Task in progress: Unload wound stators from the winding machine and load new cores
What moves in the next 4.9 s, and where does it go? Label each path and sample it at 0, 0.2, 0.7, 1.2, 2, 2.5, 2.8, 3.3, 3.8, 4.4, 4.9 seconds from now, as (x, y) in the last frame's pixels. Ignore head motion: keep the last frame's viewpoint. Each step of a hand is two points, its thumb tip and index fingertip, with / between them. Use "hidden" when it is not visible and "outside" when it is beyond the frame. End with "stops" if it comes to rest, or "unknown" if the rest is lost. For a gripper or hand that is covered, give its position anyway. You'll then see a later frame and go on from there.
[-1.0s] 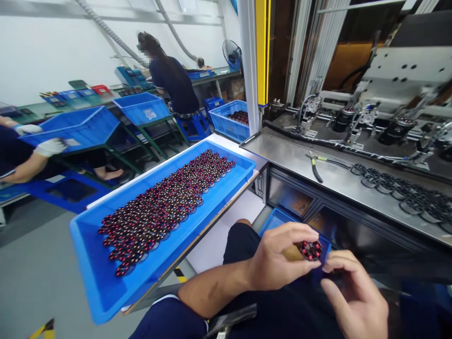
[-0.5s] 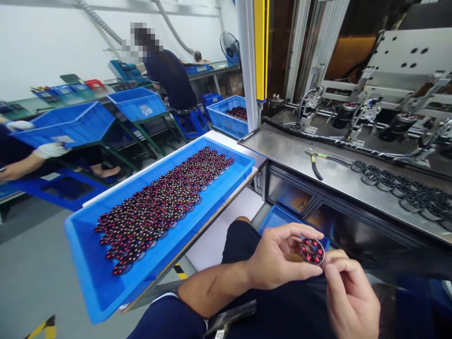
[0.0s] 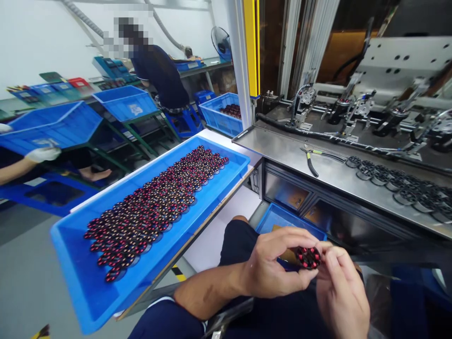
stator wound with red wire: (308, 257) (311, 262) (306, 252) (312, 263) (313, 264) (322, 274) (324, 272) (326, 269) (327, 263) (330, 273) (333, 270)
left hand: (321, 273)/(323, 248) (321, 274)/(327, 253) (317, 277)/(317, 242) (320, 283)/(328, 251) (321, 279)/(334, 250) (337, 315)/(340, 272) (338, 312)/(339, 269) (347, 299)/(342, 259) (312, 270)/(331, 257) (316, 278)/(325, 252) (343, 317)/(329, 255)
right hand: (332, 257)/(323, 261) (324, 268)/(334, 262) (324, 268)/(327, 266) (332, 270)/(331, 279) (330, 286)/(330, 296) (331, 300)/(331, 289) (338, 288)/(333, 296) (344, 280)/(339, 279) (348, 274)/(343, 275) (354, 280)/(347, 283) (344, 264)/(339, 280)

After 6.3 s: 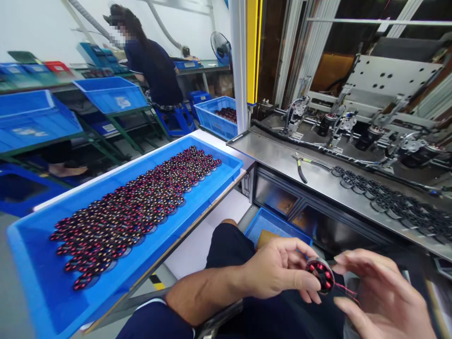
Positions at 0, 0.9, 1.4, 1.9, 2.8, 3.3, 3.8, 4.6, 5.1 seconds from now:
stator wound with red wire: (320, 276) (318, 266) (318, 265) (319, 264) (319, 246) (316, 246) (321, 267) (307, 256) (307, 283)
left hand: (323, 291)/(320, 266) (302, 250)/(315, 252) (307, 263)/(309, 238) (314, 283)/(317, 244) (324, 269)/(313, 240) (319, 270)/(307, 244) (326, 301)/(327, 251) (310, 274)/(321, 251) (307, 294)/(321, 285)
right hand: (343, 290)/(360, 264) (338, 271)/(334, 276) (348, 273)/(345, 274) (351, 272)/(348, 278) (345, 262)/(341, 277) (348, 265)/(316, 261) (319, 276)/(330, 260) (358, 270)/(347, 271) (344, 287)/(342, 286)

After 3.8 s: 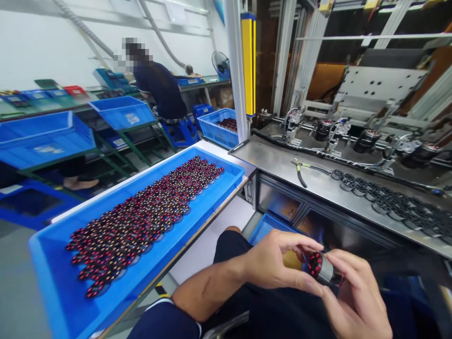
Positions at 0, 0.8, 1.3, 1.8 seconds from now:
stator wound with red wire: (320, 267) (305, 257) (306, 283) (284, 264)
left hand: (324, 300)/(325, 252) (309, 275)/(318, 252) (306, 295)/(319, 284) (288, 290)/(298, 262)
right hand: (319, 277)/(327, 260) (357, 271)/(347, 272) (344, 288)/(343, 287) (322, 269)/(319, 274)

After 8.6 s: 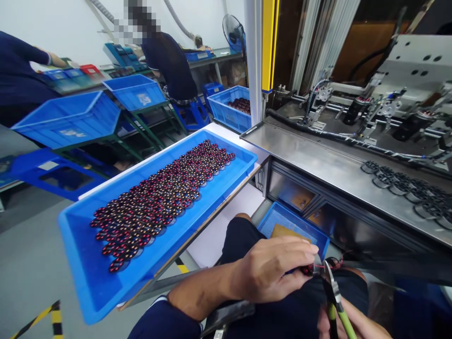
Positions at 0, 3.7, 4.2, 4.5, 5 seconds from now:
left hand: (310, 278)/(321, 260) outside outside unknown

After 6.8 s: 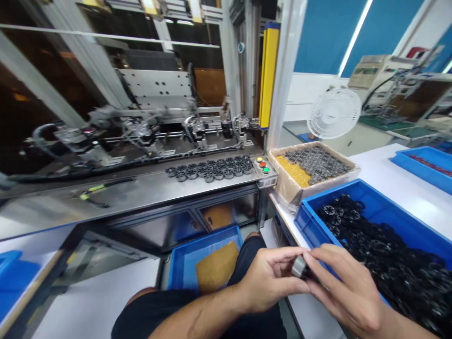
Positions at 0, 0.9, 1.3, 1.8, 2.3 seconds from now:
steel stator core: (299, 266) (293, 264) (277, 242) (306, 267) (303, 268)
black plastic end cap: (306, 271) (287, 267) (292, 266) (298, 264) (296, 267)
black plastic end cap: hidden hidden (339, 214) (314, 271) (310, 274)
left hand: (310, 295)/(311, 252) (308, 291)/(309, 255) (291, 266)/(292, 231) (324, 320)/(318, 257) (316, 329)/(312, 257)
right hand: (313, 276)/(304, 260) (331, 232)/(334, 233) (342, 220)/(343, 214) (326, 268)/(316, 265) (319, 275)/(308, 264)

